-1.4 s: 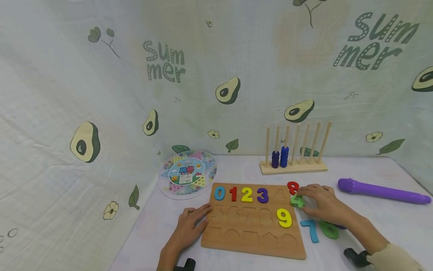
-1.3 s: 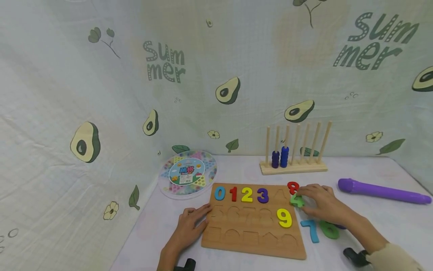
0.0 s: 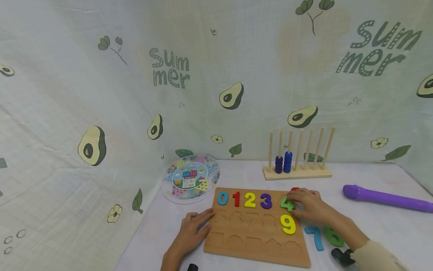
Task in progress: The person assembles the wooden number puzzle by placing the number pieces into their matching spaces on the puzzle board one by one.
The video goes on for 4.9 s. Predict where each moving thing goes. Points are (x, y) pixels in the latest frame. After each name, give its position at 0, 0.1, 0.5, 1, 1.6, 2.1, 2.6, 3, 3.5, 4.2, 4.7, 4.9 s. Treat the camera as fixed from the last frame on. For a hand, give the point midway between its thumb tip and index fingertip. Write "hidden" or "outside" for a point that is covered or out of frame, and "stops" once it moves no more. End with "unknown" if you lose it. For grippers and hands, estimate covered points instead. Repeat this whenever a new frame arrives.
purple number 5 piece: (344, 230) (344, 230) (344, 230) (344, 230) (344, 230) (344, 230) (344, 230) (344, 230) (346, 227) (346, 224) (335, 220) (329, 220)
right hand: (291, 209) (289, 209) (287, 207) (290, 207) (289, 206) (299, 207) (317, 217) (331, 224) (349, 232) (350, 230) (338, 228) (332, 226)

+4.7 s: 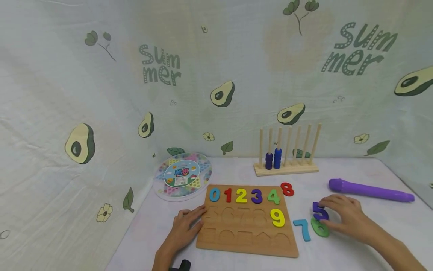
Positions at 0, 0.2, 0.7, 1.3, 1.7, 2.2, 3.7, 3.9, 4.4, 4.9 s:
purple number 5 piece: (321, 211) (315, 210) (305, 210) (292, 211) (284, 212) (273, 213) (247, 216) (243, 216) (236, 216) (227, 215)
right hand: (324, 219) (318, 218) (307, 217) (294, 217) (286, 218) (275, 219) (246, 223) (242, 224) (235, 223) (226, 221)

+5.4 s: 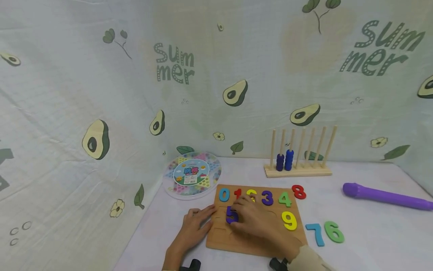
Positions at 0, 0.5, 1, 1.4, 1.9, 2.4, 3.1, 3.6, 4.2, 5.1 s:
purple number 5 piece: (232, 215) (227, 215) (225, 214) stops
right hand: (232, 220) (227, 219) (224, 218) (222, 219) (231, 218) (247, 222) (264, 226) (274, 230) (285, 232) (304, 235)

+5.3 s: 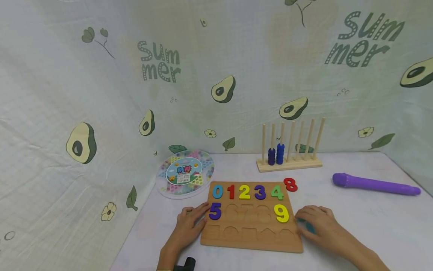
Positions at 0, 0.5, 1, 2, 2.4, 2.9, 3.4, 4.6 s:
green number 6 piece: (324, 222) (324, 222) (324, 222) (326, 220) (323, 218) (314, 215) (302, 215) (281, 216)
right hand: (300, 228) (307, 229) (318, 228) (328, 224) (325, 224) (315, 221) (303, 221) (282, 222)

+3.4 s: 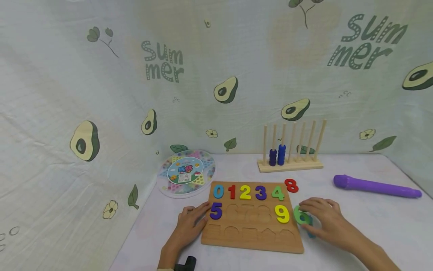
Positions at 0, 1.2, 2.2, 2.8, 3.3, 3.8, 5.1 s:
green number 6 piece: (302, 216) (282, 216) (266, 216) (256, 216) (249, 215) (244, 215) (233, 212)
right hand: (303, 221) (283, 223) (266, 223) (255, 222) (248, 222) (243, 221) (233, 218)

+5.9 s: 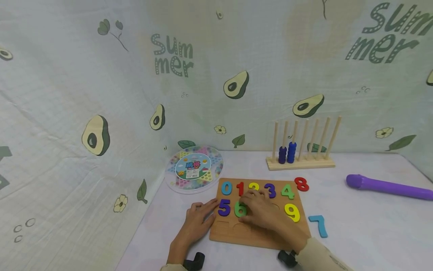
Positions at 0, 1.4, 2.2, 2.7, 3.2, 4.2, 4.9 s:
right hand: (240, 215) (279, 223) (295, 230) (307, 229) (316, 231) (321, 231) (312, 230)

